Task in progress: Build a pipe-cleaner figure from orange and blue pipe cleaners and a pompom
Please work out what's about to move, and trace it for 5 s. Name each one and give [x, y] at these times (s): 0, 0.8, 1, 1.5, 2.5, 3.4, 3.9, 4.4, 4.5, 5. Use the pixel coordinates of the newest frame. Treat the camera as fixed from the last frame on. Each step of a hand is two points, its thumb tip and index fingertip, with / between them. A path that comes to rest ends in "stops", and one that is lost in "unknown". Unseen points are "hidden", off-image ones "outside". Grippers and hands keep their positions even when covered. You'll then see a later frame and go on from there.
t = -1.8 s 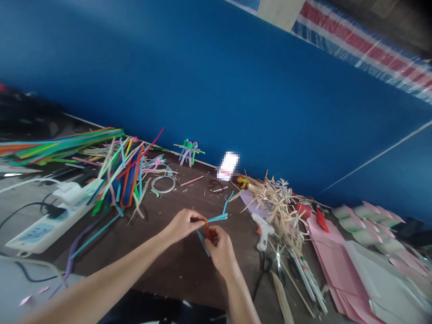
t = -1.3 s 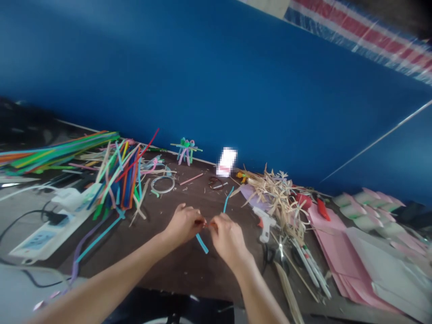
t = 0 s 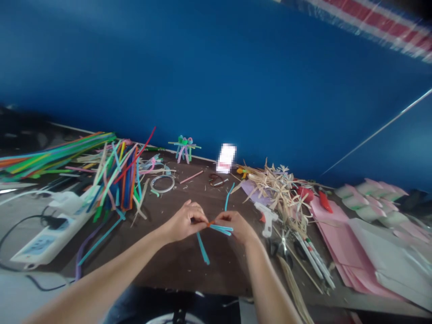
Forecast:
orange and blue pipe-cleaner figure: [207, 225] [207, 215] [207, 219] [212, 215] [212, 225] [201, 235] [196, 236] [198, 241] [198, 242] [204, 240]
left hand: [207, 224]/[208, 227] [196, 205]/[198, 198] [204, 205]/[208, 204] [213, 215]/[216, 216] [217, 226]/[218, 226] [217, 225]/[215, 229] [212, 224]/[209, 231] [215, 226]/[211, 234] [216, 226]/[211, 234] [220, 224]/[214, 235]
right hand: [214, 222]/[214, 227] [212, 213]/[210, 221] [210, 214]/[210, 221] [215, 214]/[214, 217] [222, 215]/[224, 217] [223, 222]/[218, 222] [222, 224]/[216, 226] [222, 225]/[218, 231] [222, 227]/[219, 233] [224, 226]/[218, 229]

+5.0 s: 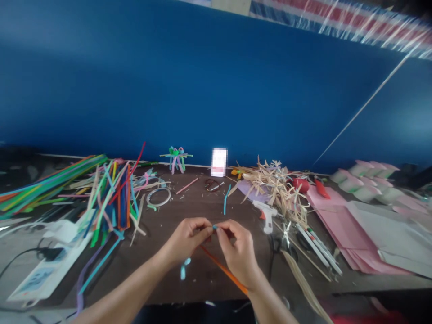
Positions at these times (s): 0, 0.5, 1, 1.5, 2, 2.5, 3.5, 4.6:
orange and blue pipe-cleaner figure: [201, 246] [199, 251] [200, 253] [203, 256] [214, 236] [213, 236] [214, 226] [214, 235]
left hand: [216, 228]/[211, 239] [216, 239]/[210, 249] [220, 238]/[210, 252] [221, 241]/[216, 253] [212, 218]/[215, 218] [214, 233]/[217, 237] [216, 228]/[215, 233] [207, 236]/[211, 240]
right hand: [220, 229]/[214, 233] [218, 239]/[217, 238] [218, 235]/[217, 240] [222, 234]/[219, 236] [233, 218]/[231, 220] [235, 219]/[234, 220] [222, 233]/[220, 230] [222, 238]/[217, 238]

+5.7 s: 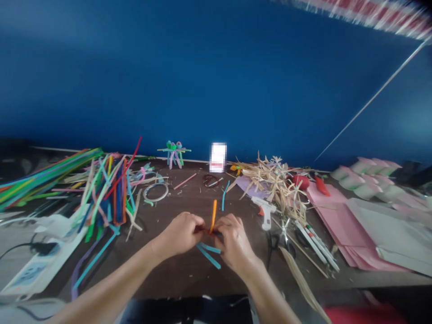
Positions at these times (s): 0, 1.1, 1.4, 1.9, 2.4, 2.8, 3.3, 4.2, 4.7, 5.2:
orange and blue pipe-cleaner figure: [208, 233] [209, 243] [208, 250] [208, 221] [210, 212] [209, 209] [210, 209] [208, 202] [204, 207] [207, 209]
left hand: [206, 232]/[204, 238] [211, 244]/[208, 248] [212, 251]/[207, 257] [209, 221]/[208, 225] [210, 211]/[210, 215] [209, 209]/[210, 209] [209, 206]/[212, 209] [209, 203]/[210, 205] [205, 208]/[205, 210] [208, 210]/[210, 212]
right hand: [214, 237]/[212, 237] [230, 221]/[217, 219] [219, 230]/[208, 225] [218, 233]/[209, 233] [223, 228]/[216, 228] [223, 226]/[216, 220] [223, 207]/[220, 208] [212, 205]/[205, 199] [211, 208]/[202, 210] [215, 208]/[210, 208]

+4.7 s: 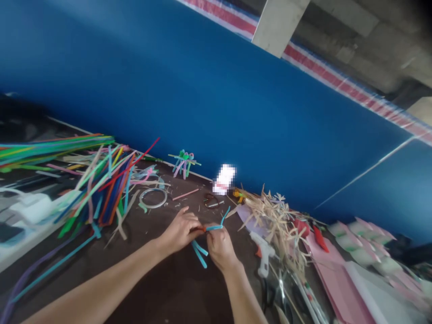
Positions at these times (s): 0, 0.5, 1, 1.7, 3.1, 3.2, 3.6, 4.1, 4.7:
orange and blue pipe-cleaner figure: [203, 229] [206, 233] [205, 234] [205, 229] [206, 234] [206, 235] [205, 235] [203, 230] [206, 239]
right hand: [210, 232]/[200, 232] [214, 234]/[209, 232] [211, 235]/[207, 237] [208, 234]/[206, 238] [213, 233]/[211, 234] [214, 232]/[211, 233] [209, 235]/[207, 240] [205, 241]/[201, 244] [215, 231]/[213, 234]

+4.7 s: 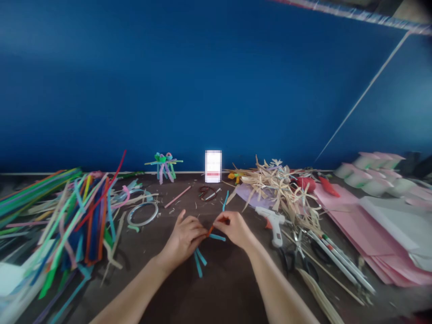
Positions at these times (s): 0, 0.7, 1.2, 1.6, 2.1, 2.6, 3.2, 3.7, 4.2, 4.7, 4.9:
orange and blue pipe-cleaner figure: [207, 235] [202, 223] [202, 226] [204, 225] [209, 225] [214, 230] [209, 225] [212, 227] [212, 227] [209, 225] [206, 223]
left hand: [205, 234]/[209, 236] [200, 225]/[203, 223] [202, 227]/[208, 224] [203, 226]/[208, 224] [207, 222]/[208, 226] [213, 230]/[215, 231] [208, 225]/[210, 227] [209, 228]/[210, 232] [210, 228]/[212, 230] [208, 225]/[209, 227] [205, 222]/[207, 222]
right hand: [214, 223]/[214, 226] [208, 231]/[205, 240] [212, 227]/[207, 230] [210, 227]/[206, 230] [215, 226]/[212, 228] [221, 214]/[220, 215] [214, 225]/[213, 225] [214, 225]/[218, 233] [216, 219]/[218, 229] [220, 220]/[210, 217] [214, 228]/[210, 229]

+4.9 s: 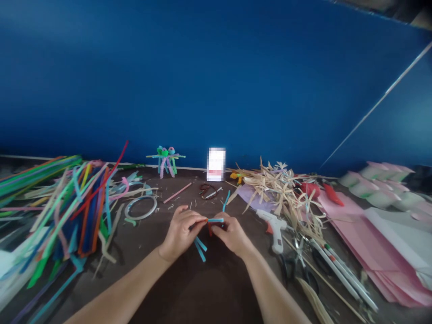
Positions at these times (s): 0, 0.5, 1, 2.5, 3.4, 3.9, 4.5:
orange and blue pipe-cleaner figure: [206, 222] [205, 221] [210, 231] [202, 210] [199, 212] [200, 215] [196, 212]
left hand: [205, 221]/[207, 221] [203, 220]/[205, 221] [209, 227]/[212, 231] [205, 212]/[206, 212] [208, 217]/[207, 215] [209, 222]/[208, 220] [202, 215]/[201, 212]
right hand: [213, 228]/[209, 229] [211, 231]/[204, 230] [220, 221]/[222, 228] [211, 220]/[209, 220] [211, 217]/[208, 228] [211, 217]/[213, 229] [206, 226]/[206, 222]

